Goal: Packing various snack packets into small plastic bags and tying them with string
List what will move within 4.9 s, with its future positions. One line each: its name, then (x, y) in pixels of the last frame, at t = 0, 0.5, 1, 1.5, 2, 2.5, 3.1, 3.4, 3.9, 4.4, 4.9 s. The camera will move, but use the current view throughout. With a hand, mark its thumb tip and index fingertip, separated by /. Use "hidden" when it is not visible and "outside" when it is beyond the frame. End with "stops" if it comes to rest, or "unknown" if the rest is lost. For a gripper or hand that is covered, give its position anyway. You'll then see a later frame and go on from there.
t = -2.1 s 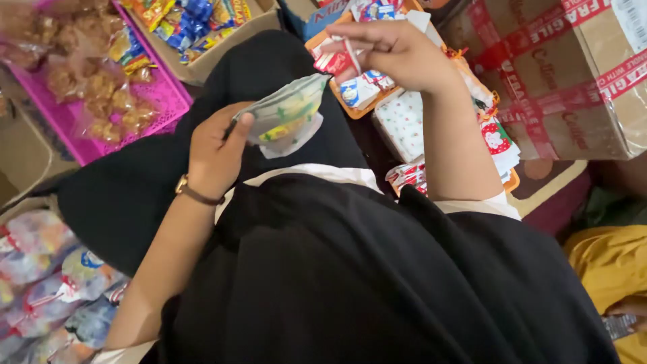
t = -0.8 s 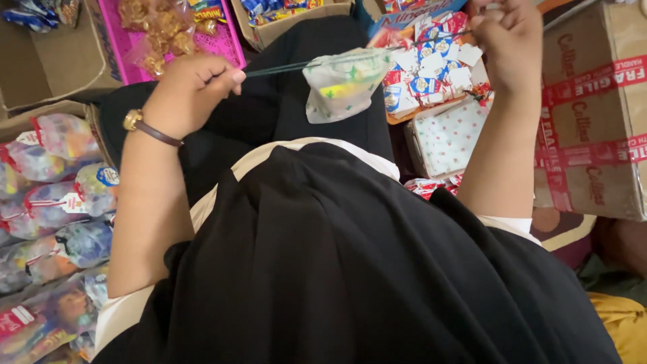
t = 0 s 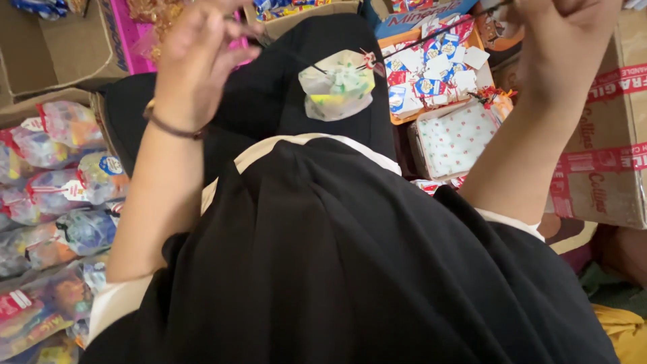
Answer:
green-patterned drawstring bag of snacks: (338, 87) (322, 111) (306, 116) (320, 115) (319, 111) (313, 111) (311, 100) (321, 119) (329, 118) (329, 107) (314, 87)
red-pink gift tag with ribbon: (370, 63) (343, 87) hidden hidden hidden hidden (335, 104) (337, 97) (341, 88) (345, 80) (327, 120)
left hand: (219, 24)/(234, 22) (341, 49)/(358, 67) (321, 37)/(338, 47) (309, 99)/(333, 43) (322, 105)/(333, 48) (303, 60)/(314, 34) (263, 38)/(269, 20) (343, 114)/(358, 93) (334, 147)/(345, 116) (322, 115)/(330, 68) (310, 95)/(316, 47)
right hand: outside (383, 16)/outside (315, 97)/(315, 99) (322, 85)/(323, 87) (338, 79)/(327, 82) (323, 91)/(317, 89) (348, 126)/(340, 127) (345, 92)/(342, 109) (343, 85)/(339, 73) (353, 99)/(343, 69) (323, 136)/(313, 104)

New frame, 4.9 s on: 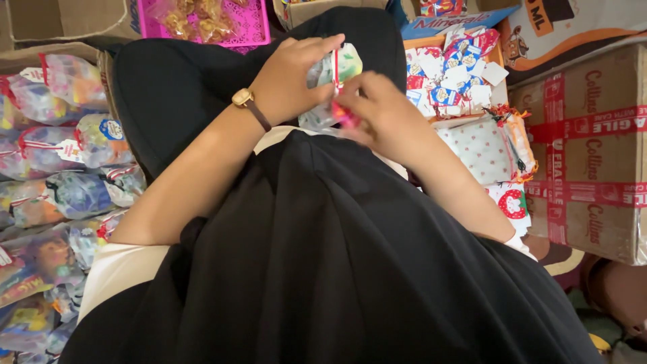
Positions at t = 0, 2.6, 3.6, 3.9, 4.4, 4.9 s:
green-patterned drawstring bag of snacks: (336, 79) outside stops
red-pink gift tag with ribbon: (345, 115) outside stops
right hand: (338, 131)/(333, 97) (398, 10)/(392, 23) (397, 11)/(388, 25) (397, 13)/(386, 27) (386, 19)/(374, 30) (371, 26)/(362, 34)

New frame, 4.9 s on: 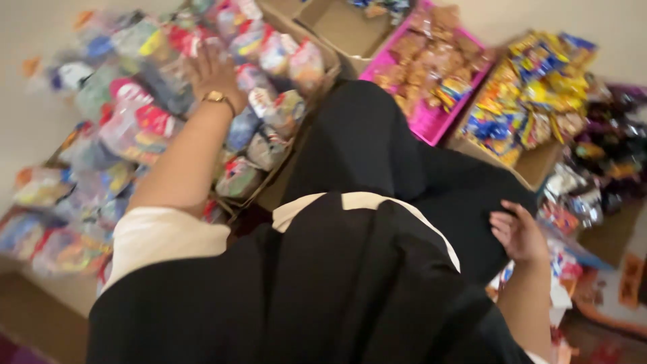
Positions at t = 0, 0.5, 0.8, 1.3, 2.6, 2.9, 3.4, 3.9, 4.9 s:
translucent red-patterned drawstring bag: hidden outside outside outside outside outside outside outside (602, 212)
left hand: (244, 92)/(232, 57) (375, 100)/(367, 96) (380, 106)/(366, 106) (373, 96)/(357, 93) (398, 111)/(389, 108) (520, 197)/(515, 185) (552, 195)/(544, 203) (577, 275)/(596, 274) (514, 201)/(536, 196)
right hand: (518, 205)/(503, 201) (545, 236)/(537, 230) (596, 341)/(594, 329) outside outside outside (626, 300)/(600, 258) (549, 259)/(544, 244) (603, 236)/(586, 218)

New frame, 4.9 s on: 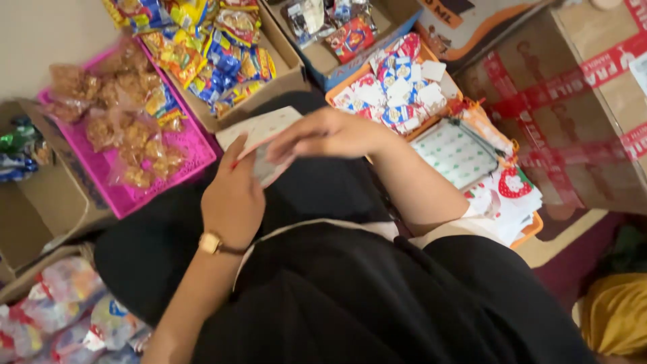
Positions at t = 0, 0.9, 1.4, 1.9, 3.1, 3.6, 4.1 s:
translucent red-patterned drawstring bag: (261, 142) (227, 91) (219, 101) (224, 126) (291, 213) (298, 223) (278, 210)
black Twistko snack packet: hidden hidden outside (310, 11) (274, 205) (270, 216) (261, 206)
left hand: (252, 178)/(255, 148) (211, 118)/(204, 89) (205, 126)/(200, 96) (210, 157)/(210, 110) (271, 227)/(270, 187) (279, 227)/(277, 189) (258, 230)/(251, 189)
right hand: (293, 143)/(274, 141) outside outside outside (296, 212)/(303, 199) (285, 227)/(286, 213) (295, 193)/(283, 191)

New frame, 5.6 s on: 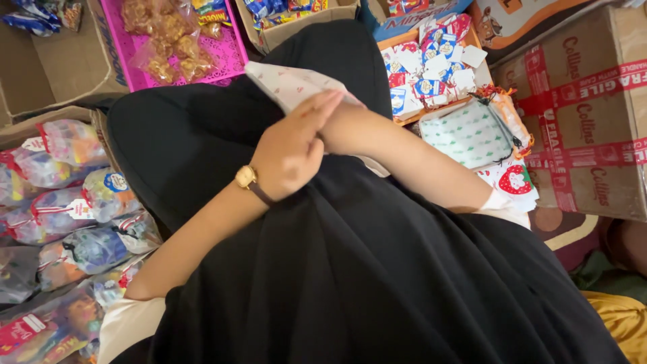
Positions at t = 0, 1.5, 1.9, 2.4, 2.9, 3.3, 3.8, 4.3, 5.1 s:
translucent red-patterned drawstring bag: (298, 89) (236, 24) (239, 26) (243, 26) (261, 49) (277, 87) (260, 114) stops
black Twistko snack packet: hidden (231, 18) (235, 22) (237, 21) (253, 53) (256, 95) hidden hidden hidden
blue and yellow Migelas packet: hidden (311, 11) (311, 13) outside outside (288, 93) (277, 114) (273, 107) (270, 112)
left hand: (315, 137)/(337, 94) (213, 50)/outside (218, 51)/outside (220, 50)/outside (238, 71)/(234, 12) (256, 111)/(266, 52) (254, 122)/(272, 69) (253, 148)/(247, 103) (267, 141)/(256, 87)
right hand: (316, 118)/(305, 121) outside/(315, 3) (311, 14)/(314, 12) outside outside (316, 87)/(275, 81) (285, 141)/(261, 119) (294, 117)/(279, 98) (284, 99)/(275, 91)

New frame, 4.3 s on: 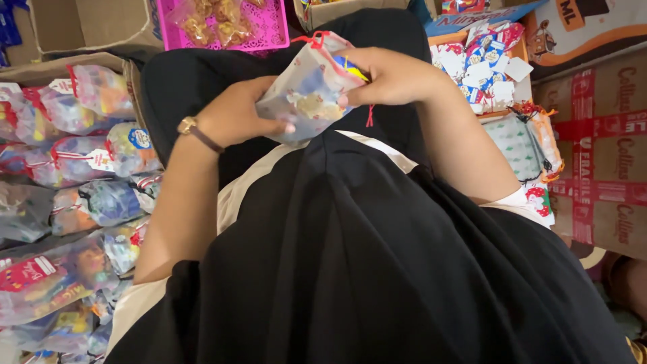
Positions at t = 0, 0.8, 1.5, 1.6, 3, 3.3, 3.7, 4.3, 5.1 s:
translucent red-patterned drawstring bag: (307, 91) (307, 95) (296, 93) (295, 96) (274, 77) (270, 52) (257, 20) (239, 23) (228, 12)
black Twistko snack packet: hidden hidden hidden hidden (285, 67) (278, 39) (264, 3) (245, 9) outside
blue and yellow Migelas packet: (317, 91) (313, 95) hidden hidden (283, 90) (276, 66) (259, 32) (241, 32) (229, 22)
left hand: (290, 129)/(290, 82) (307, 125)/(302, 67) (286, 92)/(293, 78) (282, 103)/(283, 92) (265, 95)/(268, 57) (245, 78)/(255, 31) (173, 22)/outside outside outside
right hand: (340, 105)/(327, 82) (330, 85)/(322, 74) (298, 123)/(290, 127) (293, 134)/(286, 135) (309, 90)/(293, 41) (309, 65)/(285, 14) (289, 35)/outside (263, 34)/outside (259, 29)/outside

